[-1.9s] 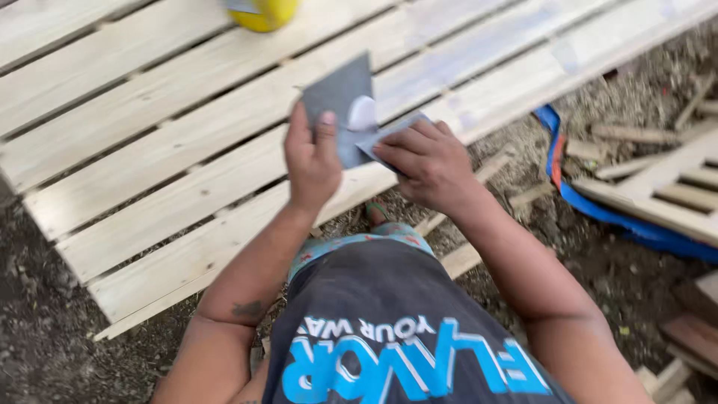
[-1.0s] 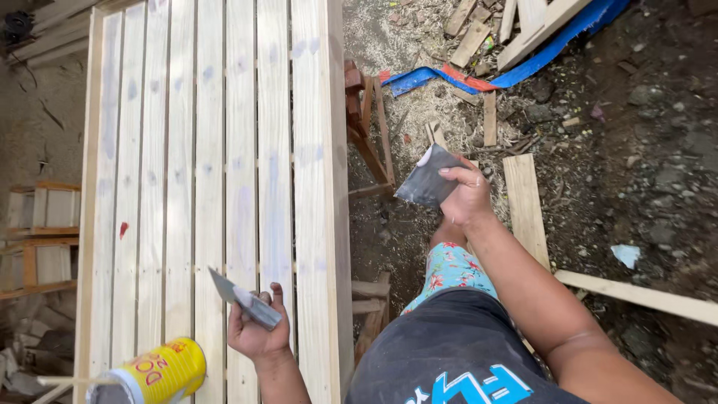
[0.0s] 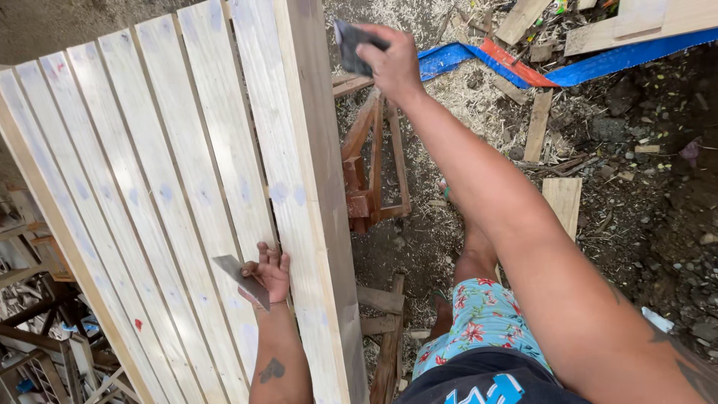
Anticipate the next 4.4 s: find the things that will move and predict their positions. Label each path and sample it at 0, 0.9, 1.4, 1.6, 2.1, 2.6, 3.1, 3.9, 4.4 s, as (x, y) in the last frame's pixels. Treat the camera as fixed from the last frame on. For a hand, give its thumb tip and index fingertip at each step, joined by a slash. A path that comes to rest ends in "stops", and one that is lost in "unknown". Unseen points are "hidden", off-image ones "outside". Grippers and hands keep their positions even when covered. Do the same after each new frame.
large metal putty plate: (242, 281) (239, 281) (247, 280) (252, 269) outside outside outside outside outside
small dark metal scraper: (357, 48) (332, 73) (333, 29) (336, 108) outside outside outside outside outside
left hand: (238, 274)/(245, 273) (241, 270)/(244, 280) (244, 275)/(251, 277) (237, 269)/(243, 259) outside outside outside outside outside
right hand: (363, 48)/(355, 29) (344, 87)/(323, 76) (347, 40)/(321, 19) (348, 111)/(324, 93) outside outside outside outside outside

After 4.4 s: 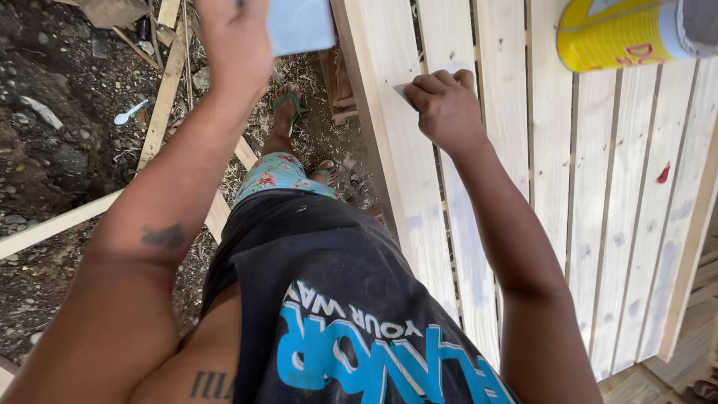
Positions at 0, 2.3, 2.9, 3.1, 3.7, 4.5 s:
large metal putty plate: (300, 22) outside outside outside outside outside
small dark metal scraper: (408, 93) (400, 85) (442, 84) (458, 68) (452, 43) outside
right hand: (425, 95)/(412, 86) (409, 101)/(396, 86) (451, 101)/(441, 80) (470, 84)/(453, 68) (435, 73)/(450, 33) outside

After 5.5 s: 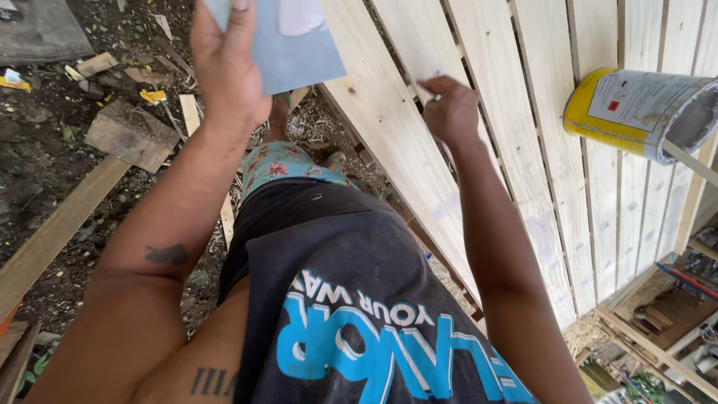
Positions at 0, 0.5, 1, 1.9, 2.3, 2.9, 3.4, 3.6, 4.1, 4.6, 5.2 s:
large metal putty plate: (287, 36) (325, 72) (244, 143) (216, 201) (300, 194) (401, 239) (377, 194) (286, 139) (193, 42) outside outside
small dark metal scraper: (427, 91) (366, 98) (367, 62) (374, 47) (417, 129) (497, 243) (430, 195) (419, 131) (396, 111) (416, 111) (397, 140)
left hand: (242, 3)/outside (306, 64)/(317, 44) (180, 142)/(188, 150) (180, 212)/(168, 188) (267, 214)/(258, 180) (387, 246)/(384, 212) (356, 195)/(360, 162) (263, 133)/(263, 102) (166, 14)/outside outside outside
right hand: (432, 87)/(421, 76) (380, 105)/(353, 94) (391, 87)/(368, 97) (387, 72)/(355, 71) (433, 139)/(410, 129) (495, 252)/(485, 244) (440, 200)/(424, 181) (431, 147)/(423, 126) (400, 134)/(404, 105) (420, 139)/(415, 109) (412, 156)/(393, 133)

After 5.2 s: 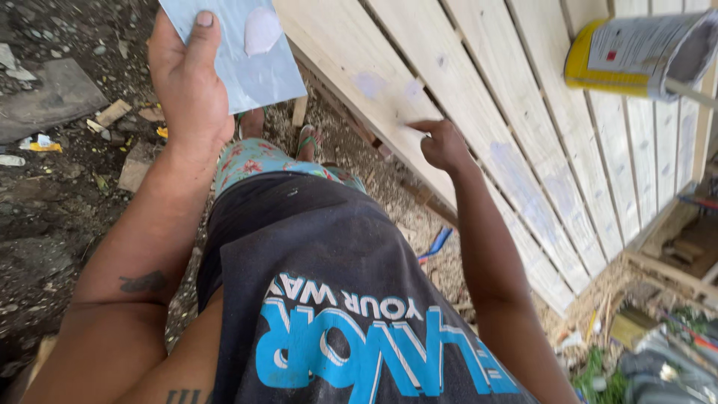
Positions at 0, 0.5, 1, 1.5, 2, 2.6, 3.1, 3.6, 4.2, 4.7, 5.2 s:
large metal putty plate: (239, 47) (249, 144) (280, 190) (424, 167) (471, 118) (225, 62) (181, 96) (165, 116) (296, 86) (524, 135) (572, 145)
small dark metal scraper: (417, 126) (422, 108) (421, 99) (523, 155) (544, 130) (377, 25) (363, 22) (395, 64) (418, 90) (508, 168) (542, 178)
left hand: (208, 18)/outside (216, 135)/(211, 109) (249, 200)/(251, 165) (398, 178)/(391, 142) (453, 127)/(453, 86) (162, 53)/(156, 46) (142, 116)/(115, 93) (134, 137)/(113, 113) (267, 94)/(239, 49) (510, 122)/(521, 90) (573, 138)/(584, 113)
right hand: (434, 138)/(412, 120) (429, 129)/(407, 123) (429, 106)/(412, 112) (509, 177)/(539, 143) (545, 141)/(536, 130) (389, 56)/(371, 60) (380, 55)/(365, 63) (407, 86)/(380, 81) (438, 97)/(414, 86) (512, 183)/(517, 162) (549, 186)/(541, 177)

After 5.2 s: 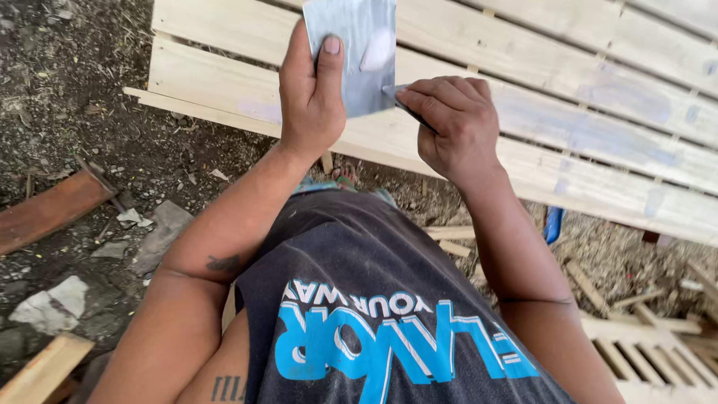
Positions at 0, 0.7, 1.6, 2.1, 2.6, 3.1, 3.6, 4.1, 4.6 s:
large metal putty plate: (355, 54) outside outside outside outside outside outside outside (158, 3)
small dark metal scraper: (406, 103) (397, 118) (371, 113) (370, 121) (390, 130) (411, 113) (344, 93) (357, 122) (377, 94)
left hand: (330, 49)/(340, 16) outside outside outside outside outside outside outside outside
right hand: (426, 106)/(402, 104) (390, 131)/(386, 111) (363, 126)/(359, 104) (366, 134)/(359, 113) (396, 137)/(387, 121) (399, 110)/(406, 114) (342, 107)/(335, 93) (354, 134)/(346, 117) (388, 93)/(391, 101)

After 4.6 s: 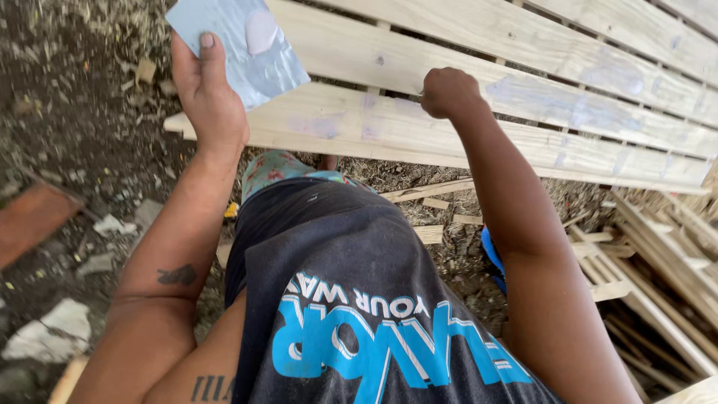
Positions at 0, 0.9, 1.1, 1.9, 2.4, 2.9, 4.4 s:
large metal putty plate: (242, 45) (179, 124) (193, 121) (235, 151) (285, 166) (382, 151) (451, 115)
small dark metal scraper: (424, 97) (388, 98) (401, 93) (417, 95) (469, 105) (475, 122) (532, 121)
left hand: (206, 43)/(199, 10) (150, 141)/(131, 113) (165, 134)/(151, 103) (202, 160)/(184, 134) (256, 180)/(241, 156) (358, 156)/(349, 128) (427, 132)/(424, 100)
right hand: (436, 96)/(438, 103) (377, 85)/(384, 90) (410, 97)/(401, 91) (424, 105)/(400, 110) (472, 122)/(451, 127) (469, 99)/(465, 103) (547, 137)/(552, 111)

